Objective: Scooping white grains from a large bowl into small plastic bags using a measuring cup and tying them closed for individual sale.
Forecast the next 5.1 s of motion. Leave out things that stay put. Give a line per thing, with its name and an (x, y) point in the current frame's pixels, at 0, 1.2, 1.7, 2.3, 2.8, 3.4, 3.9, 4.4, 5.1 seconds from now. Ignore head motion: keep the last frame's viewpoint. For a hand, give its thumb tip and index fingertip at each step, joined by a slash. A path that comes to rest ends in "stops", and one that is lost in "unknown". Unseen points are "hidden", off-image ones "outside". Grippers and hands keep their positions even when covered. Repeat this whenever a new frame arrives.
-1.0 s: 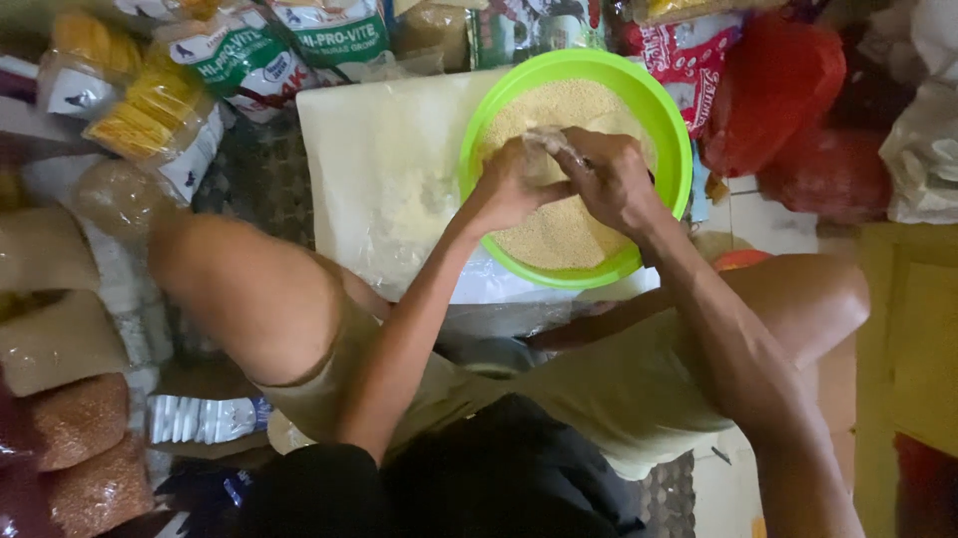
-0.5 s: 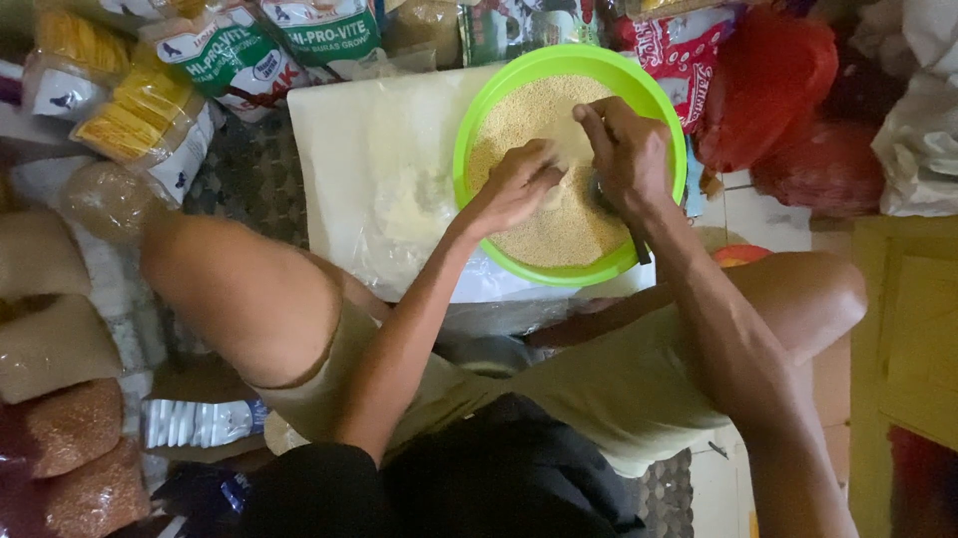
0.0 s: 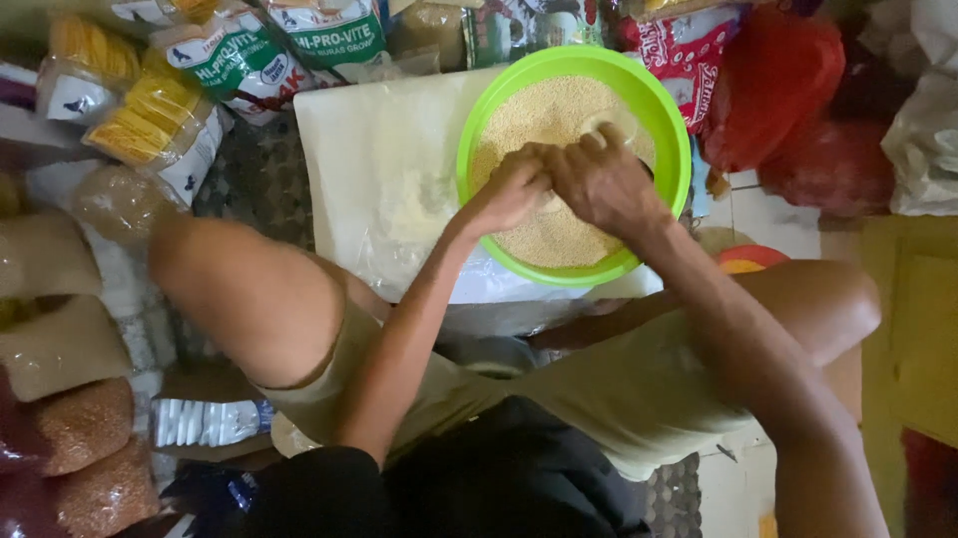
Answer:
small clear plastic bag of grains: (548, 173) (559, 166) (550, 157) (538, 156) (539, 161) (539, 167) (541, 169) stops
left hand: (548, 174)/(561, 188) (554, 170)/(562, 162) (558, 169)/(561, 172) (550, 163)/(548, 169) (555, 169)/(546, 175) (540, 166)/(539, 169) (542, 165)/(544, 170) stops
right hand: (558, 166)/(565, 163) (604, 162)/(609, 177) (571, 170)/(545, 152) (558, 153)/(569, 170) (563, 162)/(567, 175) (546, 171)/(550, 170) (551, 163)/(554, 166) (550, 172)/(556, 166) (557, 182)/(552, 179)

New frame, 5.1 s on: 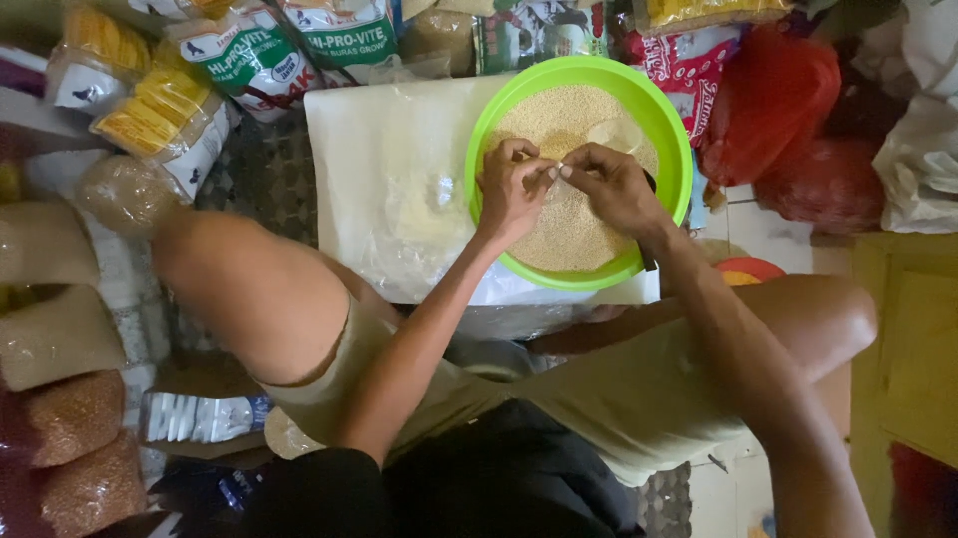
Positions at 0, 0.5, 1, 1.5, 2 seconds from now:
right hand: (565, 179)/(560, 177) (566, 168)/(564, 166) (575, 163)/(570, 164) stops

